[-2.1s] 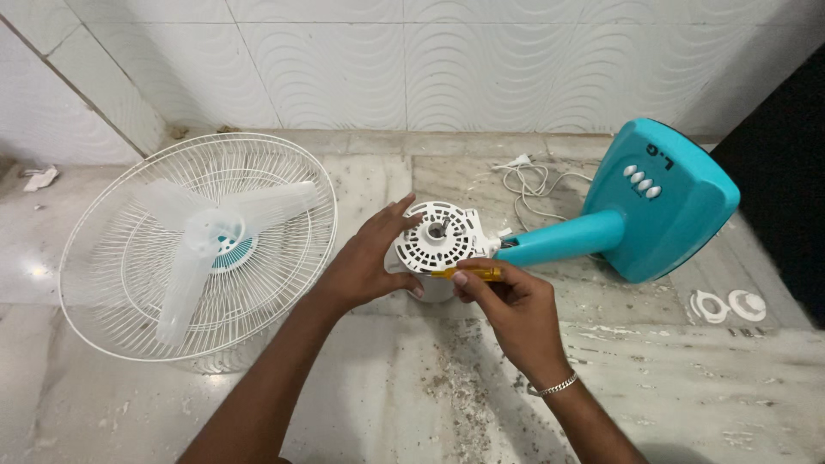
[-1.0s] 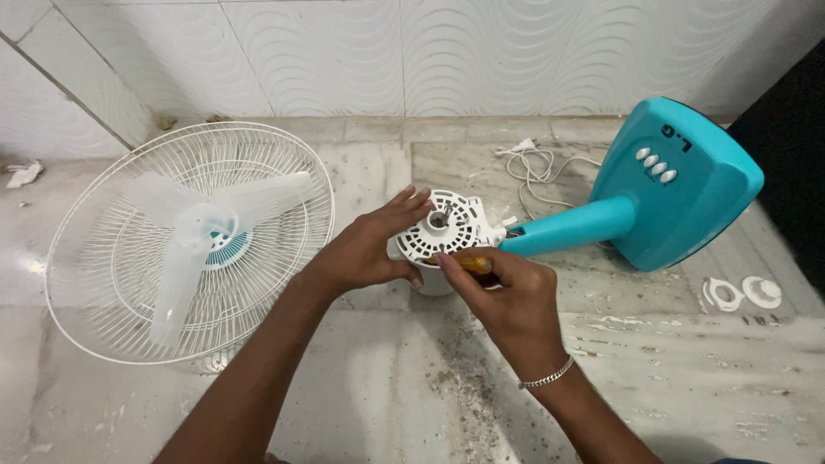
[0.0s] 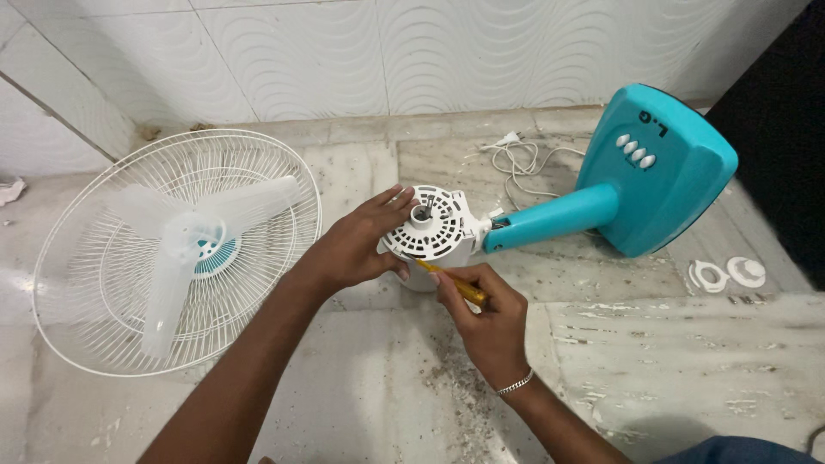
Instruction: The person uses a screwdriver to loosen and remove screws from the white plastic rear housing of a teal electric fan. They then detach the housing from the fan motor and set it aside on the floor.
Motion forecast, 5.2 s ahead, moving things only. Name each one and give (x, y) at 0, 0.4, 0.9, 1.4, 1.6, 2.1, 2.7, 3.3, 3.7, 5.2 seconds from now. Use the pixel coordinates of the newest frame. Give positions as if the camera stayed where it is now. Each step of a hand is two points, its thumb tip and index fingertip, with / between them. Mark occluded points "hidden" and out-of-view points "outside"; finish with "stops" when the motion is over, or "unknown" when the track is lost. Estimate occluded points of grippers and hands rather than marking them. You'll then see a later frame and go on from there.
yellow-handled screwdriver: (454, 284) (466, 277) (569, 233) (546, 233) (553, 228) (607, 217) (641, 199) (539, 209) (530, 209) (530, 215)
teal fan with white motor housing: (425, 228) (428, 228) (427, 227) (430, 226) (431, 224) (432, 224) (444, 219) (449, 230) (454, 236) (451, 242)
left hand: (408, 279)/(417, 205) (410, 270)/(420, 206) (415, 274)/(415, 208) (414, 261)/(416, 206) (417, 263)/(418, 206) (438, 281)/(398, 190) (471, 250)/(416, 173) (468, 262)/(431, 190) (476, 271)/(435, 197) (475, 280)/(435, 201)
right hand: (439, 281)/(444, 275) (462, 268)/(458, 275) (578, 227)/(569, 229) (541, 242)/(538, 225) (547, 235)/(545, 219) (591, 212)/(595, 203) (631, 188)/(634, 189) (533, 213)/(544, 200) (524, 214)/(532, 199) (531, 213)/(526, 209)

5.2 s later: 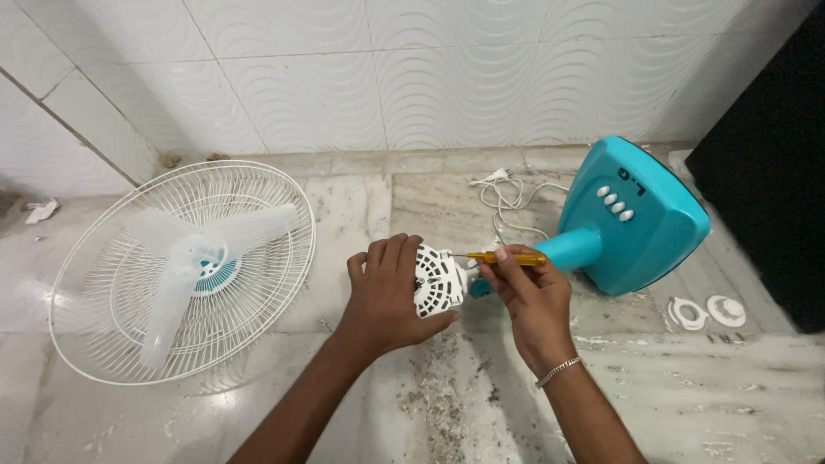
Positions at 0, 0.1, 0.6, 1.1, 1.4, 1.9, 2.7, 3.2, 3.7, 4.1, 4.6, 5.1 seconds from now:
yellow-handled screwdriver: (504, 258) (503, 261) (499, 258) (497, 260) (556, 239) (488, 259) (478, 276) (481, 277) (470, 279) (474, 277) (472, 287) (452, 328)
teal fan with white motor housing: (429, 281) (428, 284) (428, 285) (425, 286) (423, 285) (424, 288) (413, 280) stops
left hand: (451, 319)/(415, 242) (451, 324)/(416, 246) (439, 329)/(418, 257) (437, 326)/(415, 260) (434, 323)/(414, 257) (438, 329)/(413, 258) (434, 331)/(391, 233) (422, 337)/(388, 247) (417, 335)/(392, 249) (418, 346)/(396, 253) (405, 344)/(390, 237) (397, 342)/(406, 241)
right hand: (505, 256)/(501, 252) (506, 255)/(501, 252) (502, 255)/(496, 251) (509, 253)/(500, 251) (566, 232)/(557, 236) (485, 264)/(481, 245) (476, 285)/(474, 266) (475, 283)/(472, 268) (467, 285)/(464, 268) (459, 280)/(465, 274) (457, 290)/(459, 277) (439, 334)/(443, 318)

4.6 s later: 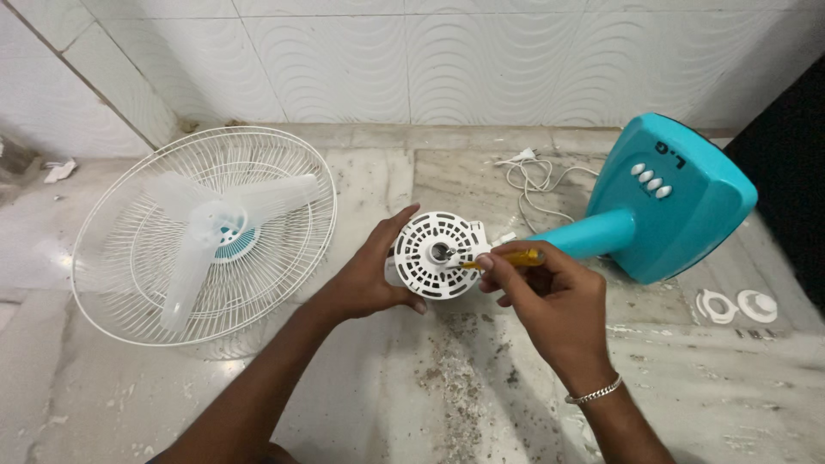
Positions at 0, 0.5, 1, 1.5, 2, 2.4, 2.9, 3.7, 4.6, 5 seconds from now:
yellow-handled screwdriver: (504, 260) (480, 302) (473, 303) (468, 290) (476, 304) (482, 304) (522, 261) (516, 237) (446, 208) (436, 203)
left hand: (428, 316)/(417, 206) (420, 314)/(434, 211) (415, 313)/(434, 213) (416, 311)/(436, 215) (418, 303)/(430, 207) (425, 299)/(431, 213) (425, 299)/(430, 214) (428, 303)/(426, 226) stops
right hand: (489, 262)/(490, 250) (466, 307)/(470, 291) (455, 305)/(464, 290) (449, 302)/(452, 285) (467, 308)/(465, 291) (482, 299)/(473, 292) (516, 274)/(522, 253) (512, 248)/(519, 228) (439, 218)/(454, 191) (427, 213)/(440, 185)

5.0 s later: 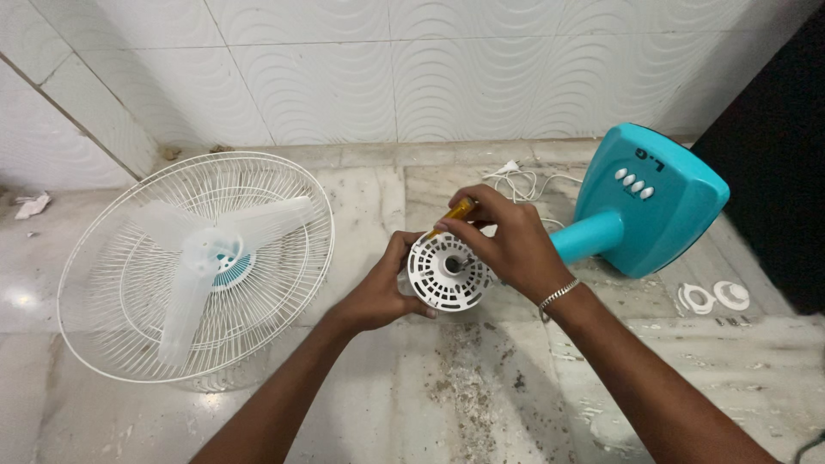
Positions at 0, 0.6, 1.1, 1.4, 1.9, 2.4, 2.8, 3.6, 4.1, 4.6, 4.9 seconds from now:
yellow-handled screwdriver: (451, 218) (432, 206) (440, 195) (442, 197) (451, 207) (566, 265) (503, 284) (515, 272) stops
left hand: (438, 318)/(430, 245) (459, 305)/(426, 240) (462, 318)/(425, 239) (467, 318)/(421, 237) (467, 310)/(428, 236) (466, 309)/(431, 241) (471, 310)/(434, 240) (468, 310)/(433, 237) (464, 308)/(429, 235) (468, 311)/(436, 230) (465, 313)/(435, 228)
right hand: (443, 228)/(453, 201) (425, 214)/(436, 201) (432, 194)/(438, 195) (435, 194)/(438, 192) (450, 195)/(448, 201) (559, 247)/(551, 229) (479, 299)/(491, 230) (477, 300)/(488, 238) stops

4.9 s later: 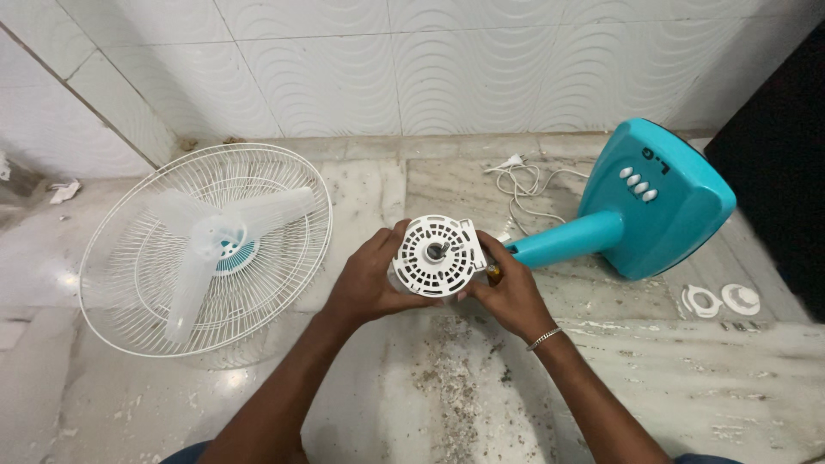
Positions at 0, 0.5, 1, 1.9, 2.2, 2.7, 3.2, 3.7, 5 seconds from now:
yellow-handled screwdriver: (494, 271) (478, 280) (477, 281) (477, 283) (480, 283) (548, 265) (522, 280) (468, 282) (459, 287)
left hand: (441, 305)/(414, 219) (438, 321)/(410, 219) (437, 310)/(419, 220) (442, 307)/(418, 217) (442, 315)/(426, 225) (441, 303)/(422, 221) (439, 299)/(428, 228) (439, 302)/(420, 220) (431, 312)/(412, 228)
right hand: (458, 292)/(474, 231) (436, 312)/(466, 228) (435, 309)/(467, 229) (435, 304)/(463, 230) (440, 309)/(465, 228) (511, 266)/(519, 259) (509, 264)/(498, 268) (472, 286)/(468, 272) (451, 284)/(472, 286)

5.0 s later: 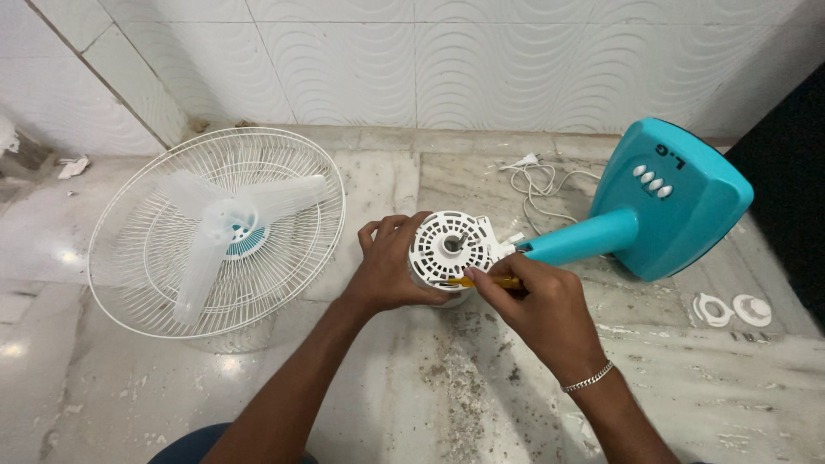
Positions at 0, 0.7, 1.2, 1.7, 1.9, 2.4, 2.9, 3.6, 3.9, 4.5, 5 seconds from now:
yellow-handled screwdriver: (482, 282) (463, 274) (462, 290) (469, 290) (471, 288) (519, 262) (568, 249) (482, 301) stops
left hand: (449, 306)/(432, 221) (454, 303)/(437, 220) (450, 298)/(432, 215) (438, 307)/(441, 201) (440, 300)/(441, 205) (441, 294)/(439, 212) (445, 313)/(433, 208) (459, 294)/(437, 212) (468, 300)/(439, 217) (464, 295)/(437, 214) (464, 292)/(432, 219)
right hand: (474, 279)/(496, 281) (444, 285)/(473, 292) (476, 299)/(475, 286) (482, 295)/(482, 284) (482, 292)/(482, 280) (533, 261)/(514, 272) (556, 261)/(549, 257) (460, 296)/(500, 234) (456, 289)/(501, 237) (458, 295)/(499, 246) (457, 291)/(499, 245)

